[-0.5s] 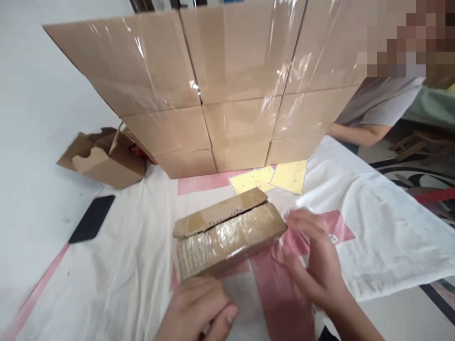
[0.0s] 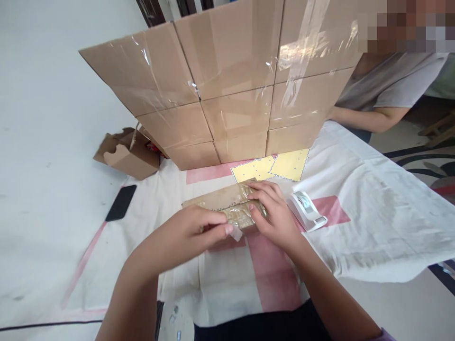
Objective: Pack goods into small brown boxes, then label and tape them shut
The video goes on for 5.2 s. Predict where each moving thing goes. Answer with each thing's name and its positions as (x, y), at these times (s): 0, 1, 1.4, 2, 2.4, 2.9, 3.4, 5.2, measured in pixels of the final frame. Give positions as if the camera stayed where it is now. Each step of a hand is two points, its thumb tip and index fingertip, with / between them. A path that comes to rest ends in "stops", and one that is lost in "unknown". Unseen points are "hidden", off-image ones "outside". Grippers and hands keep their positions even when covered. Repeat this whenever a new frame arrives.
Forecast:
small brown box covered in glossy tape: (224, 208) (230, 212) (232, 213) (228, 214) (226, 214) (229, 230) (230, 223) (236, 213)
strip of clear tape: (235, 232) (234, 197) (236, 200) (233, 198) (231, 202) hidden hidden hidden
left hand: (230, 226)/(210, 243) (226, 207)/(211, 212) (226, 210)/(212, 215) (228, 203)/(210, 208) (230, 200)/(206, 205) (237, 220)/(229, 220) (230, 219)/(231, 215) unknown
right hand: (253, 206)/(246, 202) (257, 205)/(251, 204) (257, 207)/(252, 205) (257, 207)/(253, 206) (259, 213)/(254, 210) (258, 212)/(254, 209) (257, 210)/(252, 208) (260, 215)/(256, 212)

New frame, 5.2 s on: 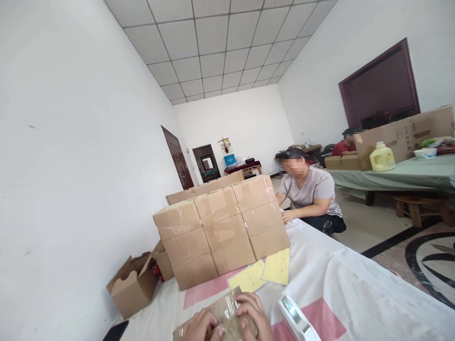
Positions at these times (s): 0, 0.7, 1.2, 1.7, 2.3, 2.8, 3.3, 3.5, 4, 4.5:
small brown box covered in glossy tape: (222, 322) (222, 327) outside (217, 334) (218, 335) (216, 338) (218, 337) (217, 339) outside (220, 339)

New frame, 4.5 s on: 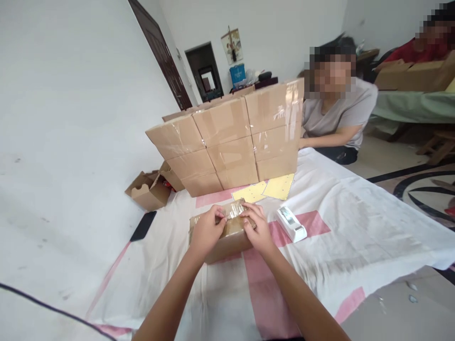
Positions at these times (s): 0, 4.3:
small brown box with notched flaps: (149, 190) (125, 183)
left hand: (223, 219)/(226, 214) (154, 190)/(132, 191)
right hand: (246, 221)/(240, 219) (162, 189)/(159, 188)

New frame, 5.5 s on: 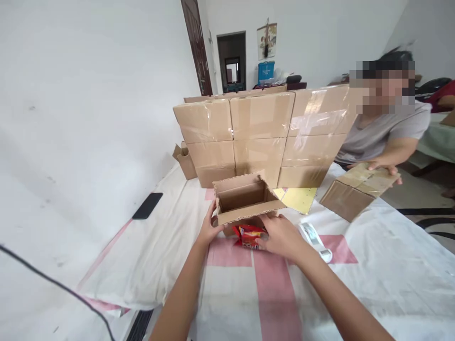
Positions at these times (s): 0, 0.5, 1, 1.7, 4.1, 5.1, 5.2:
small brown box with notched flaps: (245, 204) (243, 216) (251, 216) stops
white tape dispenser: (315, 242) (315, 242) (315, 242) (315, 242) (313, 248) (319, 252) (319, 252)
red snack packet: (249, 236) (276, 199) hidden hidden hidden hidden hidden
left hand: (226, 224)/(214, 199) (227, 230)/(216, 201) (232, 235)/(222, 205) (229, 215)/(228, 208) (297, 259)/(303, 248) (323, 265)/(315, 230) (323, 266)/(315, 230)
right hand: (258, 237)/(254, 222) (277, 205)/(269, 206) unknown

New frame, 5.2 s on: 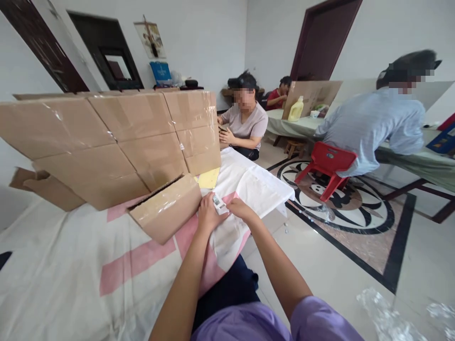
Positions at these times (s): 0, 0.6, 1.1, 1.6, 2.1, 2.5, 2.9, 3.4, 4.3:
white tape dispenser: (219, 205) (217, 202) (217, 202) (217, 203) (217, 203) (217, 203) (217, 204) (209, 199) hidden
left hand: (225, 212)/(214, 192) (225, 211)/(214, 192) (226, 210)/(214, 192) (225, 212)/(214, 192) (224, 211)/(214, 192) (222, 210)/(214, 192) (222, 210)/(214, 192) (184, 201)/(187, 194) (167, 201)/(171, 206)
right hand: (222, 204)/(224, 206) (226, 209)/(231, 214) (224, 205)/(225, 215) (224, 204)/(224, 209) (225, 210)/(223, 216) (225, 210)/(227, 217) (227, 213)/(228, 219) (213, 193)/(212, 201) (167, 190)/(166, 191)

